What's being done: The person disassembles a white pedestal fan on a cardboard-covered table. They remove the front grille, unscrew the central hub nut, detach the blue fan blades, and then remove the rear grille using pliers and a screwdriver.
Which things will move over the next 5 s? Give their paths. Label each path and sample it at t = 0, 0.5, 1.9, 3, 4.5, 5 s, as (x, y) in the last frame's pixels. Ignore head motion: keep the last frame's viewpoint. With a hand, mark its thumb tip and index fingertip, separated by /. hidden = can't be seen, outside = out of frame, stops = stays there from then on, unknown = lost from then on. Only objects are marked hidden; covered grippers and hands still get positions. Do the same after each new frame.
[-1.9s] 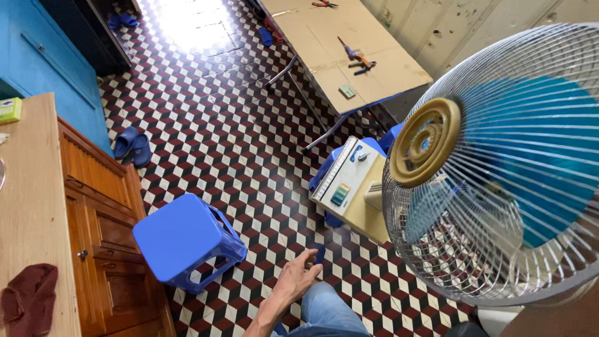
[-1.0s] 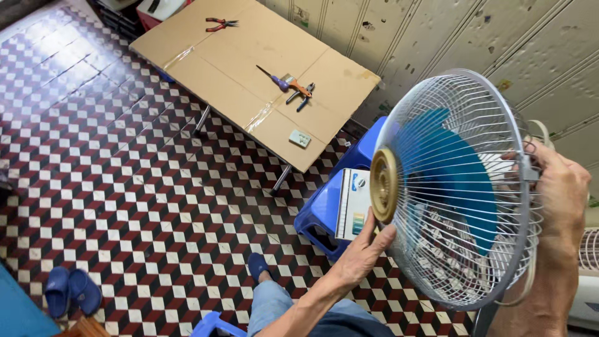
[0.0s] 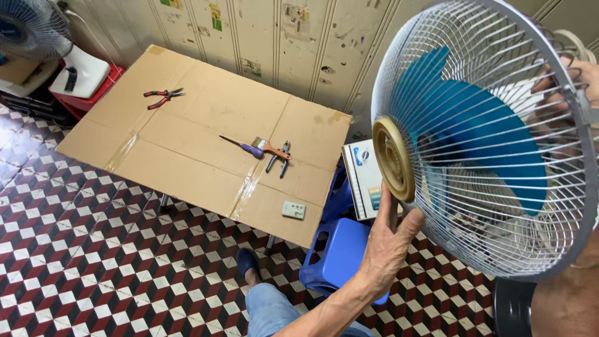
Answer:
beige desk fan with teal blades: (463, 150) (418, 84) (360, 75) (357, 68) (365, 132) (365, 132)
left hand: (419, 215)/(386, 177) (350, 85)/(339, 79) (371, 45)/(335, 24) (373, 92)/(350, 57) (163, 176)/(174, 175) (79, 183)/(103, 188)
right hand: (544, 71)/(525, 88) outside outside (429, 16)/outside (193, 168)/(221, 162) (132, 160)/(135, 169)

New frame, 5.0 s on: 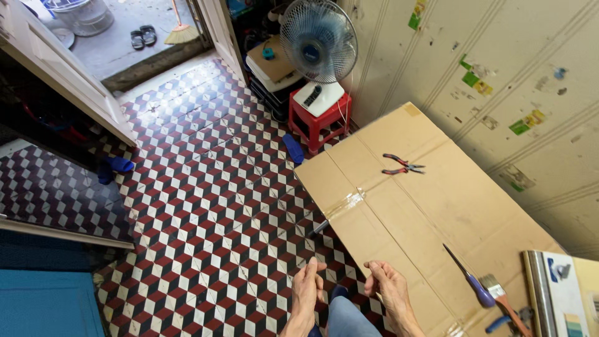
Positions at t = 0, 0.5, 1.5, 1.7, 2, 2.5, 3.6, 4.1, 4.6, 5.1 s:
left hand: (314, 260)/(326, 268) (305, 197)/(311, 195) (269, 106)/(271, 107) (274, 110)/(276, 110) (284, 105)/(284, 103) (301, 101)/(301, 92) (298, 110)/(298, 102) (297, 103)/(301, 84) (313, 54)/(317, 52) outside
right hand: (373, 263)/(366, 268) (348, 197)/(350, 193) (286, 131)/(289, 137) (287, 122)/(288, 127) (294, 108)/(295, 112) (303, 105)/(301, 111) (307, 112)/(304, 117) (307, 116)/(303, 121) (328, 101)/(325, 107) (380, 15)/(376, 25)

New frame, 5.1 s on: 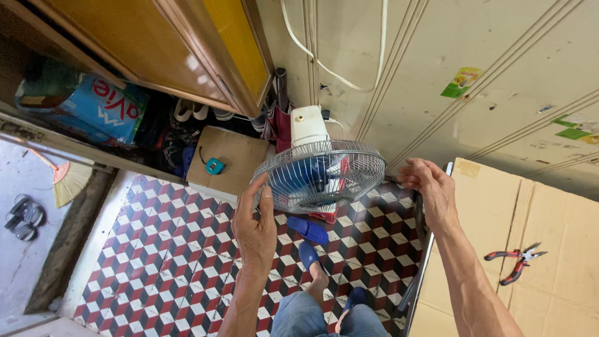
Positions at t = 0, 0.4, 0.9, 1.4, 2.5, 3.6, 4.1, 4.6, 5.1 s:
white fan with blue blades: (316, 170) (316, 170) (316, 170) (316, 170) (316, 170) (310, 180) (335, 216) (382, 228) outside
white power strip: (325, 115) (325, 115) (312, 99) (425, 149) (407, 123) hidden (348, 127) stops
left hand: (268, 191)/(265, 176) (280, 162)/(265, 138) (281, 155)/(261, 133) (416, 157)/(396, 149) (431, 127)/(405, 118) (248, 221)/(259, 223) (297, 249)/(310, 257) (384, 245)/(401, 258) (494, 286)/(511, 305)
right hand: (418, 162)/(407, 162) (347, 125)/(346, 120) (322, 108)/(327, 109) (447, 158)/(440, 162) (437, 215)/(431, 218) (308, 155)/(318, 155) (374, 155)/(363, 173) outside outside

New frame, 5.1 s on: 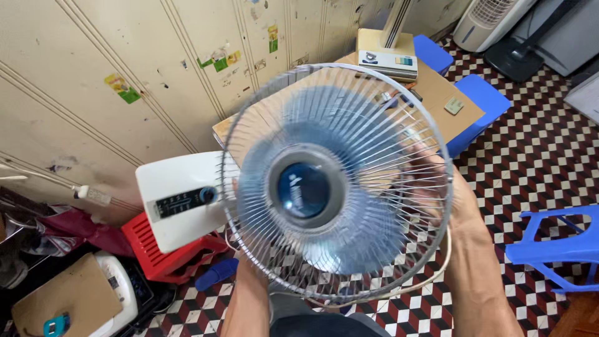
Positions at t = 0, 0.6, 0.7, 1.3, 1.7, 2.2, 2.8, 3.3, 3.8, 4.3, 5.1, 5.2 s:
white fan with blue blades: (299, 192) (389, 183) (383, 174) (340, 136) (335, 131) (336, 140) (343, 142) (338, 130) (336, 122) stops
red-handled needle-nose pliers: (286, 155) (286, 155) (286, 155) (286, 155) (286, 155) (286, 155) (286, 155) (295, 173) (314, 152) (437, 127) (409, 118) (409, 118)
left hand: (251, 191)/(276, 187) (311, 178)/(317, 183) (309, 170)/(314, 175) (286, 137)/(291, 146) (284, 143)/(293, 149) (286, 146)/(293, 156) (288, 176)/(277, 180) (306, 188)/(291, 193) (335, 180)/(319, 182) (465, 147)/(447, 143) (368, 196)/(359, 197) (360, 195)/(350, 195)
right hand: (423, 150)/(411, 148) (453, 175)/(441, 174) (445, 168)/(434, 168) (394, 130)/(384, 132) (392, 122)/(381, 124) (388, 132)/(380, 135) (418, 142)/(410, 149) (416, 128)/(401, 138) (449, 122)/(431, 138) (430, 134)/(427, 139) (407, 129)/(398, 141) (408, 127)/(399, 140)

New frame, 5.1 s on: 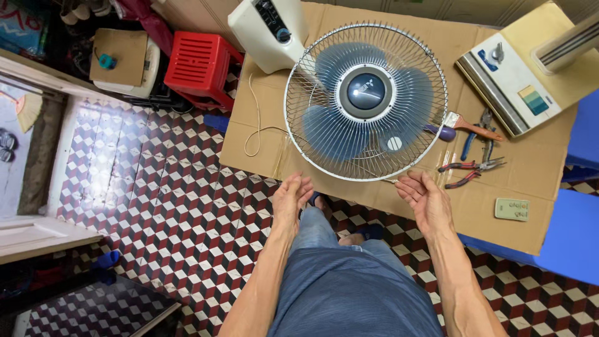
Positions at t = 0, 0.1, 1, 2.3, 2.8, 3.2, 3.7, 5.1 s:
red-handled needle-nose pliers: (473, 169) (473, 169) (473, 169) (473, 169) (473, 169) (480, 171) (469, 189) (326, 191)
left hand: (297, 178)/(301, 172) (289, 170)/(295, 163) (293, 158)/(314, 171) (293, 157)/(313, 173) (278, 147)/(291, 156) (290, 134)/(300, 134) (290, 124)/(296, 127) (311, 124)/(310, 120)
right hand: (426, 172)/(409, 174) (428, 172)/(410, 174) (426, 165)/(405, 163) (423, 167)/(407, 159) (458, 186)/(445, 189) (462, 168)/(480, 182) (456, 197)/(451, 197) (328, 195)/(320, 200)

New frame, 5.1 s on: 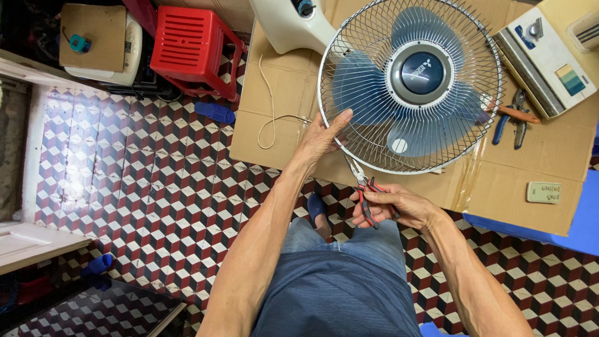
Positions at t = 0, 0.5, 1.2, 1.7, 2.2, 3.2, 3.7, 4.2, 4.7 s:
white fan with blue blades: (388, 73) (387, 74) (385, 64) (404, 60) (404, 60) (414, 69) (419, 71) (413, 74) (410, 84)
red-handled needle-nose pliers: (366, 188) (365, 184) (332, 197) (489, 205) (502, 190) (504, 188) (498, 188) (527, 199) (543, 179)
left hand: (348, 115)/(339, 108) (345, 113)/(336, 106) (350, 125)/(338, 107) (341, 141)/(338, 127) (457, 130)/(461, 99) (492, 108)/(492, 70) (493, 107)/(491, 70) (474, 114)/(480, 76) (461, 205)/(452, 198)
right hand: (368, 192)/(356, 197) (363, 184)/(357, 197) (332, 200)/(326, 206) (474, 209)/(467, 193) (486, 195)/(473, 183) (501, 184)/(479, 183) (497, 187)/(474, 181) (518, 209)/(516, 209) (541, 179)/(537, 189)

